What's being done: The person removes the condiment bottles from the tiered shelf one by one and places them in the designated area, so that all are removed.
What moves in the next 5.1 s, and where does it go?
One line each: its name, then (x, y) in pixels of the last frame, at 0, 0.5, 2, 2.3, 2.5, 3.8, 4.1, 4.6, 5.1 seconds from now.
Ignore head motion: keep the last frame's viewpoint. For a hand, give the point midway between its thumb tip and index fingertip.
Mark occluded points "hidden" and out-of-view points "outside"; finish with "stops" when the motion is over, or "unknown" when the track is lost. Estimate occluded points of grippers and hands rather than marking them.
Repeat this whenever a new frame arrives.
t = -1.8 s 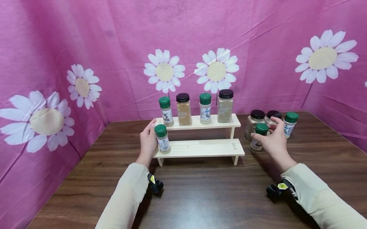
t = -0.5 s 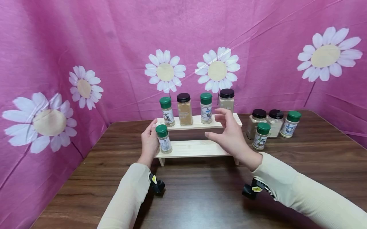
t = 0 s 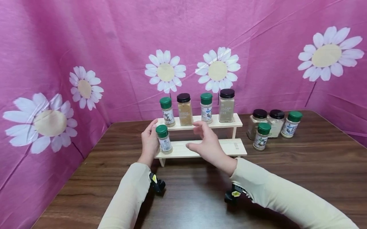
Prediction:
green-capped spice bottle with black lettering: (164, 139) (164, 139) (164, 139) (169, 136) (172, 135) (214, 130) (222, 130) (247, 127) (272, 126)
right hand: (193, 135) (175, 139) (165, 143) (169, 140) (173, 138) (214, 134) (224, 133) (248, 131) (272, 131)

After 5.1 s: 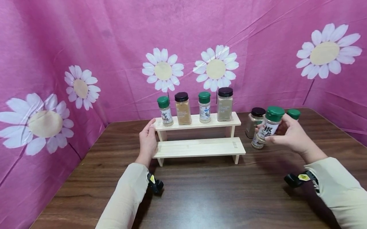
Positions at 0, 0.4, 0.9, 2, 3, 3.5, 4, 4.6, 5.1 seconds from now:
green-capped spice bottle with black lettering: (270, 125) (282, 127) (280, 131) hidden (277, 134) stops
right hand: (270, 130) (286, 133) (283, 136) unknown

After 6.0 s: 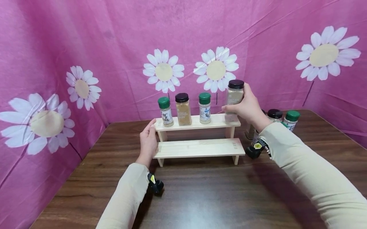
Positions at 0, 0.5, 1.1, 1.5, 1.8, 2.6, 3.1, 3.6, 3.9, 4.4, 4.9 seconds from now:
black-lidded square jar of gray-green spice: (234, 97) (249, 92) (278, 91) (295, 97) (304, 106) (304, 125) (298, 131) (297, 133) stops
right hand: (235, 96) (249, 91) (277, 92) (296, 96) (305, 105) (305, 126) (300, 132) (299, 134) (298, 137) (300, 132) (308, 98)

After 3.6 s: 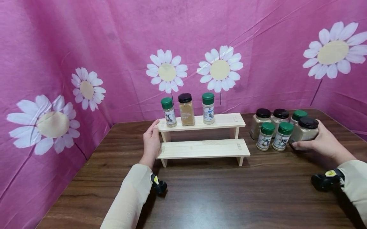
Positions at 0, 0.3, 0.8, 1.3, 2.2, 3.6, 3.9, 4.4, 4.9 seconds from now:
green-capped spice bottle with blue label: (209, 108) (209, 108) (209, 108) (209, 108) (209, 108) (208, 109) (208, 108) (213, 102) (233, 96)
right hand: (306, 135) (305, 137) (308, 132) (316, 98) (234, 90) (212, 111) (211, 111) (215, 104) (235, 98)

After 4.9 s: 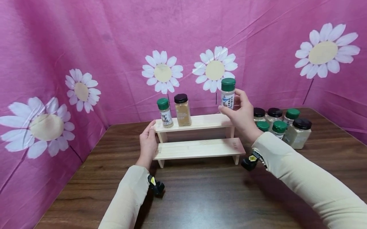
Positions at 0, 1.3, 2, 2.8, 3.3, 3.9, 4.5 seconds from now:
green-capped spice bottle with blue label: (228, 96) (267, 139) (270, 150) stops
right hand: (229, 97) (272, 143) (273, 153) (276, 134) (259, 120) (229, 114) (204, 114)

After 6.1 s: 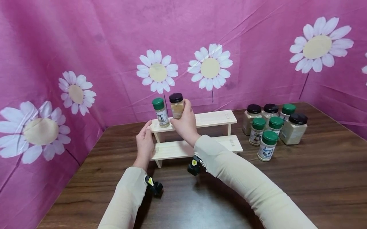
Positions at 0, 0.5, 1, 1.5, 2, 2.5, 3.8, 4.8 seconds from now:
black-lidded square jar of yellow-brown spice: (178, 108) (180, 106) (183, 100) (193, 91) (212, 88) (229, 88) (287, 110) (296, 132)
right hand: (180, 109) (181, 107) (185, 100) (193, 91) (211, 88) (229, 86) (285, 110) (297, 131)

